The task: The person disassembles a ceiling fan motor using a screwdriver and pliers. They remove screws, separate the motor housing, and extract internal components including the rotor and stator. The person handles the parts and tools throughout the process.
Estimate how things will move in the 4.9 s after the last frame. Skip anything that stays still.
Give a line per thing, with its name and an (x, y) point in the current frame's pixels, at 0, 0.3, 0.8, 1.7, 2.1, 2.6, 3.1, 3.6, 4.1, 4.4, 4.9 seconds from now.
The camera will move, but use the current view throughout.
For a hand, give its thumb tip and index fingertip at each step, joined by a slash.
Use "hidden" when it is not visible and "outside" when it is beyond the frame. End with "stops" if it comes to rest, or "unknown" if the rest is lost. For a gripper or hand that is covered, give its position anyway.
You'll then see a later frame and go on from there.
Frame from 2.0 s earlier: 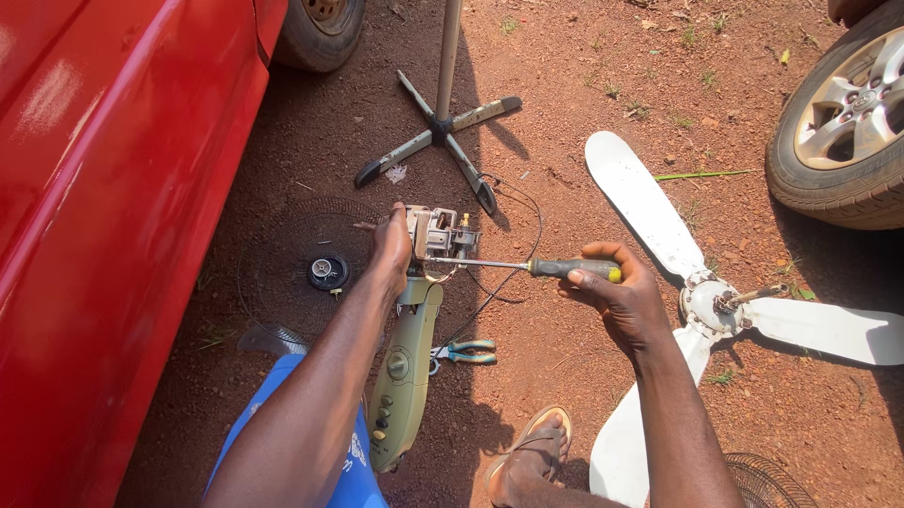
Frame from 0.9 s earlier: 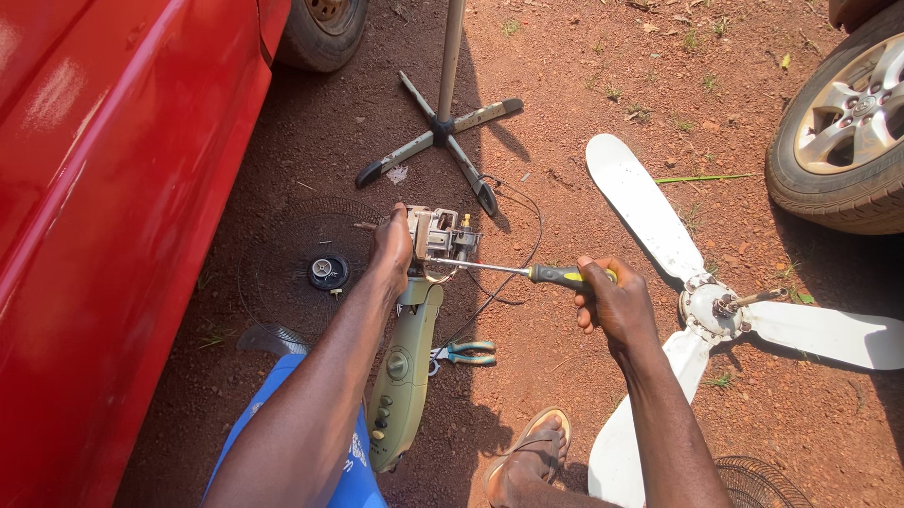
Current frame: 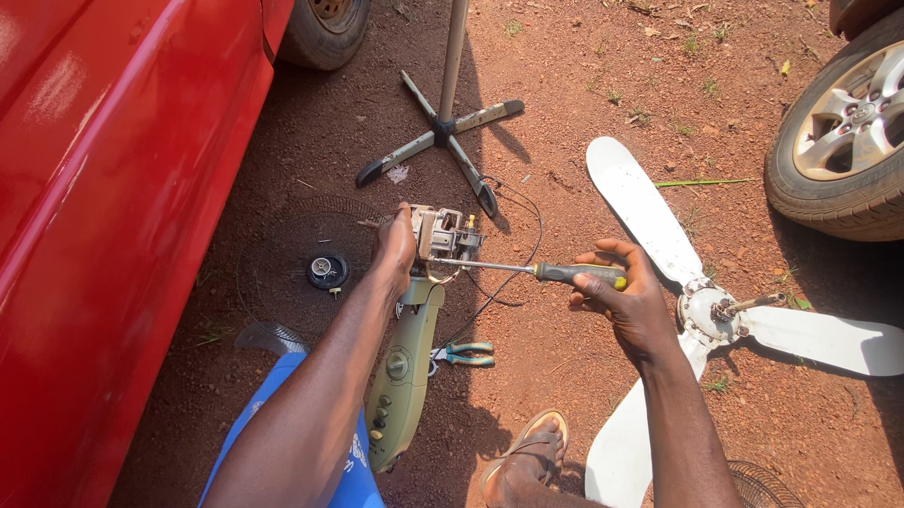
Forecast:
fan motor with olive-green control housing: (424, 299) (424, 299) (424, 300) (425, 299) (424, 301) (425, 299) (422, 301) (440, 295) (450, 289) (454, 283) (453, 282)
black and yellow screwdriver: (547, 271) (545, 277) (547, 278) (548, 287) (549, 271) (549, 285) (548, 279) (608, 259) (590, 265) (558, 266) (556, 267)
left hand: (404, 208)/(426, 226) (401, 207)/(423, 223) (403, 205)/(420, 220) (405, 206)/(418, 222) (402, 205)/(411, 219) (405, 205)/(427, 222) (400, 207)/(404, 219) (388, 193)/(431, 206) (374, 190)/(427, 194) (368, 192)/(415, 187) (371, 191)/(415, 189)
right hand: (583, 276)/(604, 247) (578, 280)/(594, 257) (580, 286)/(597, 251) (581, 275)/(586, 256) (589, 281)/(604, 249) (589, 281)/(591, 262) (592, 278)/(593, 256) (677, 258)/(670, 244) (634, 286)/(656, 269) (591, 291)/(607, 277) (593, 291)/(608, 279)

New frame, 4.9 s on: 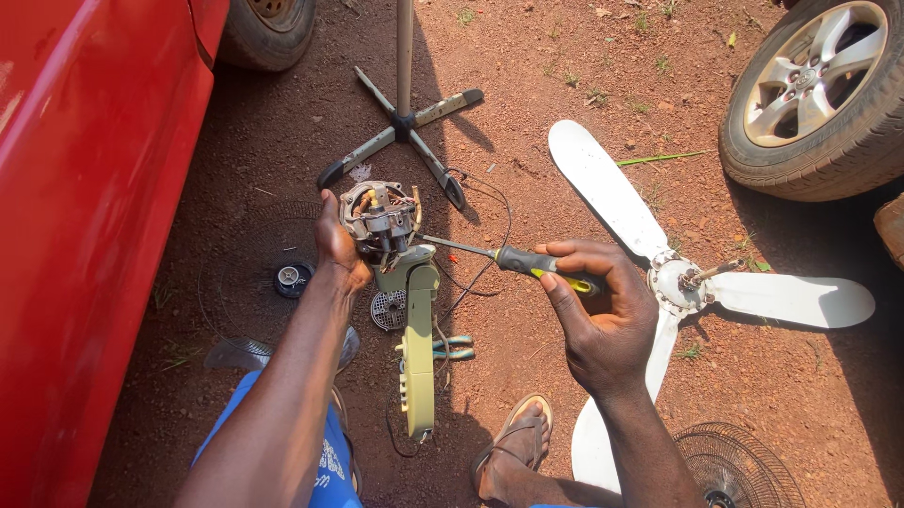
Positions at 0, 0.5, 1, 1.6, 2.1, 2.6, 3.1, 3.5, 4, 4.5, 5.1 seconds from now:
fan motor with olive-green control housing: (420, 281) (419, 284) (419, 284) (420, 303) (424, 309) (416, 312) (413, 312) (411, 311) (435, 305) (415, 299) (411, 296)
black and yellow screwdriver: (510, 258) (511, 259) (510, 260) (507, 268) (489, 281) (494, 285) (499, 273) (504, 268) (487, 284) (426, 274) (427, 275)
left hand: (324, 196)/(372, 190) (329, 198)/(373, 194) (330, 196)/(380, 193) (341, 192)/(413, 211) (372, 206)/(417, 223) (372, 205)/(417, 220) (365, 205)/(410, 219) (360, 204)/(402, 216) (372, 219)/(408, 215) (367, 224)/(402, 223) (361, 223)/(399, 222)
right hand: (548, 279)/(561, 265) (547, 279)/(560, 266) (547, 279)/(562, 267) (526, 284)/(562, 249) (496, 319)/(503, 308) (502, 312)/(515, 292) (500, 293)/(545, 263) (517, 281)/(554, 246) (454, 271)/(457, 272) (412, 266)/(413, 256) (410, 266)/(411, 253)

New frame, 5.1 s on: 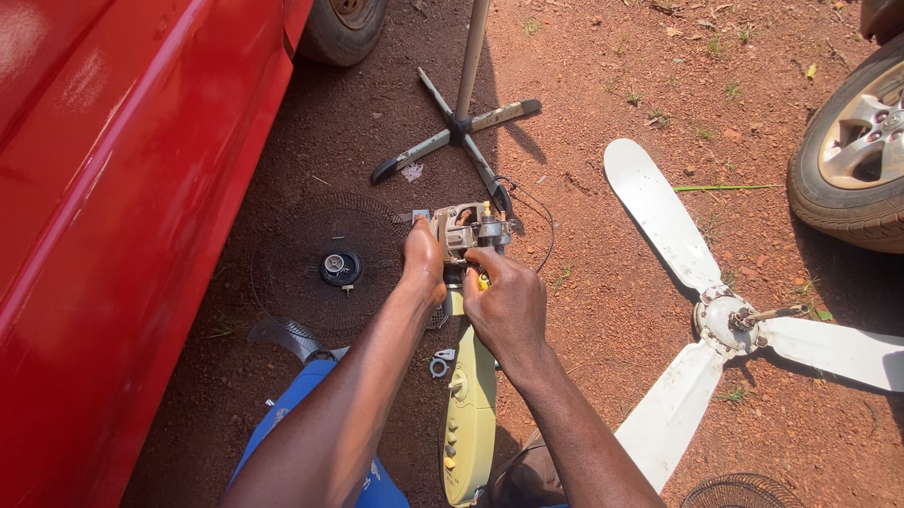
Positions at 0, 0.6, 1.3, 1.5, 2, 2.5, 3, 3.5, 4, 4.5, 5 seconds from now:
fan motor with olive-green control housing: (458, 301) (459, 298) (423, 287) (385, 281) (314, 281) (312, 311) (300, 319) (391, 255) (470, 309) (506, 304) (507, 294)
black and yellow screwdriver: (482, 282) (495, 278) (481, 309) (457, 296) (408, 293) (377, 321) (376, 307) (536, 233) (649, 293) (639, 308) (632, 292)
long thin metal screw: hidden hidden (438, 245) (412, 237) (384, 256) (364, 290) hidden hidden hidden hidden hidden
left hand: (418, 222)/(453, 226) (416, 218)/(459, 220) (346, 206)/(376, 213) (295, 206)/(319, 215) (256, 210)/(284, 236) (262, 254)/(274, 279) (240, 277)/(263, 295) (316, 168)/(352, 165) (383, 229)/(426, 213) (439, 185)/(496, 200) (439, 187)/(495, 200)
right hand: (466, 272)/(469, 258) (473, 264)/(470, 250) (452, 249)/(451, 239) (429, 235)/(427, 226) (391, 249)/(389, 246) (372, 286)/(369, 285) (371, 271)/(373, 269) (601, 206)/(583, 211) (719, 312)/(743, 296) (668, 314)/(702, 302) (654, 305)/(690, 295)

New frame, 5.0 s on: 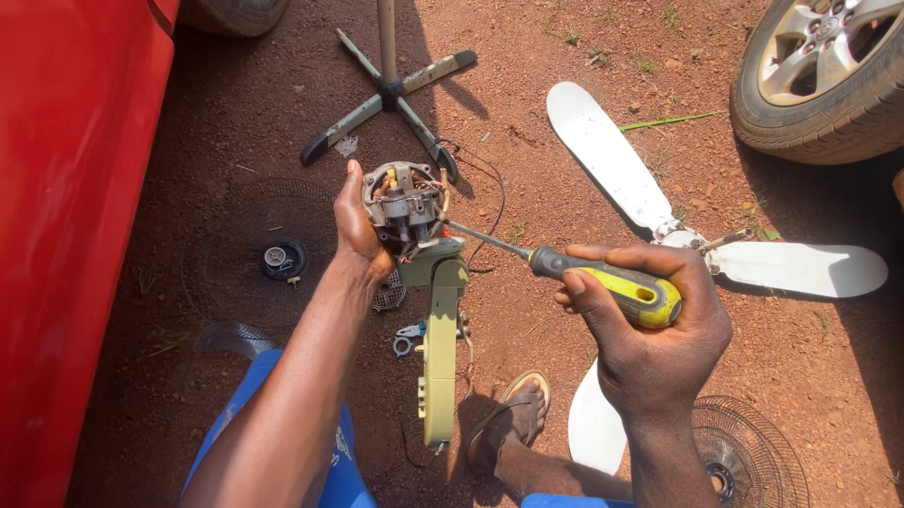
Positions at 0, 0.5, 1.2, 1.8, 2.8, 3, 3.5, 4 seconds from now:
fan motor with olive-green control housing: (444, 272) (436, 271) (433, 285) (459, 306) (439, 293) (434, 289) (418, 293) (430, 281)
black and yellow screwdriver: (551, 262) (532, 260) (529, 251) (561, 220) (515, 192) (508, 184) (467, 182) (442, 194)
left hand: (348, 165)/(416, 171) (334, 164)/(409, 167) (343, 182)/(398, 187) (415, 187)/(455, 211) (381, 192)/(420, 202) (373, 190)/(413, 196) (368, 187)/(417, 195) (361, 188)/(413, 192)
right hand: (574, 274)/(612, 257) (558, 273)/(593, 255) (555, 251)/(595, 236) (567, 211)/(625, 168) (560, 164)/(601, 120) (568, 161)/(590, 119) (516, 168)/(537, 113) (471, 197)/(498, 164)

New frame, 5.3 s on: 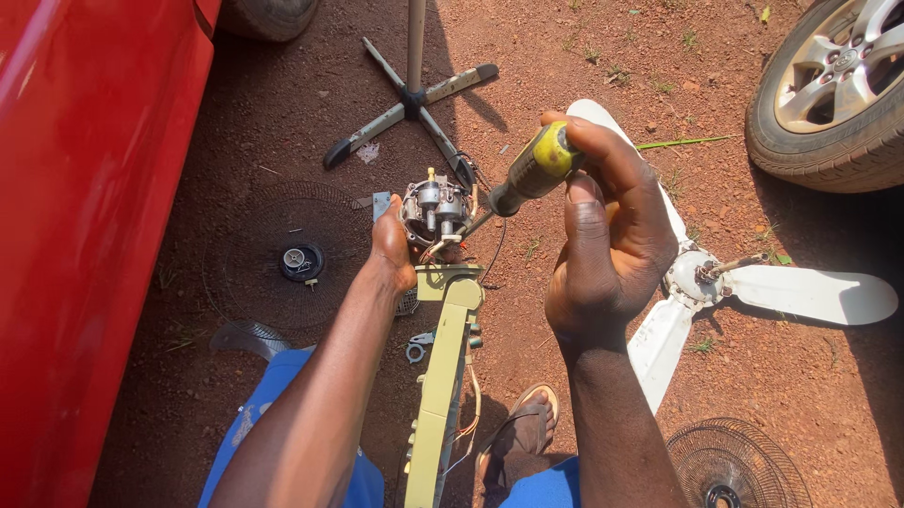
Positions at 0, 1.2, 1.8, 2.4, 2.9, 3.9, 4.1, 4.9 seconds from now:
right hand: (564, 187)/(572, 143) (563, 201)/(583, 134) (572, 185)/(592, 128) (547, 187)/(579, 121) (532, 196)/(572, 127) (531, 214)/(562, 178) (579, 196)/(591, 145) (539, 217)/(570, 182)

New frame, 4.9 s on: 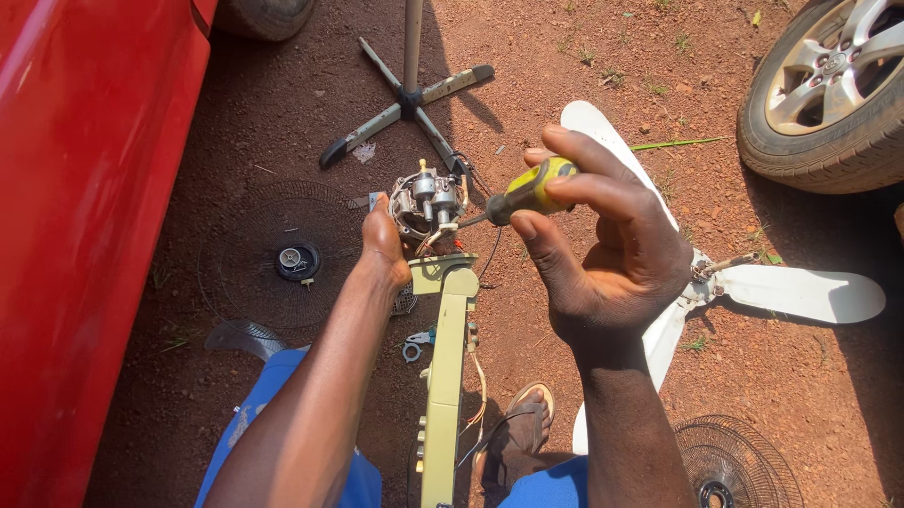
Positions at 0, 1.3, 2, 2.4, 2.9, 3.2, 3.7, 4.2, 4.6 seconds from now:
black and yellow screwdriver: (504, 206) (523, 199) (523, 190) (526, 196) (537, 188) (525, 201) (546, 190) (563, 204) (485, 234)
right hand: (536, 213)/(566, 179) (565, 204)/(603, 145) (563, 186)/(608, 125) (560, 187)/(591, 142) (594, 178)/(635, 113) (524, 175)/(594, 139) (525, 187)/(565, 133) (519, 208)/(535, 218) (467, 241)/(475, 237)

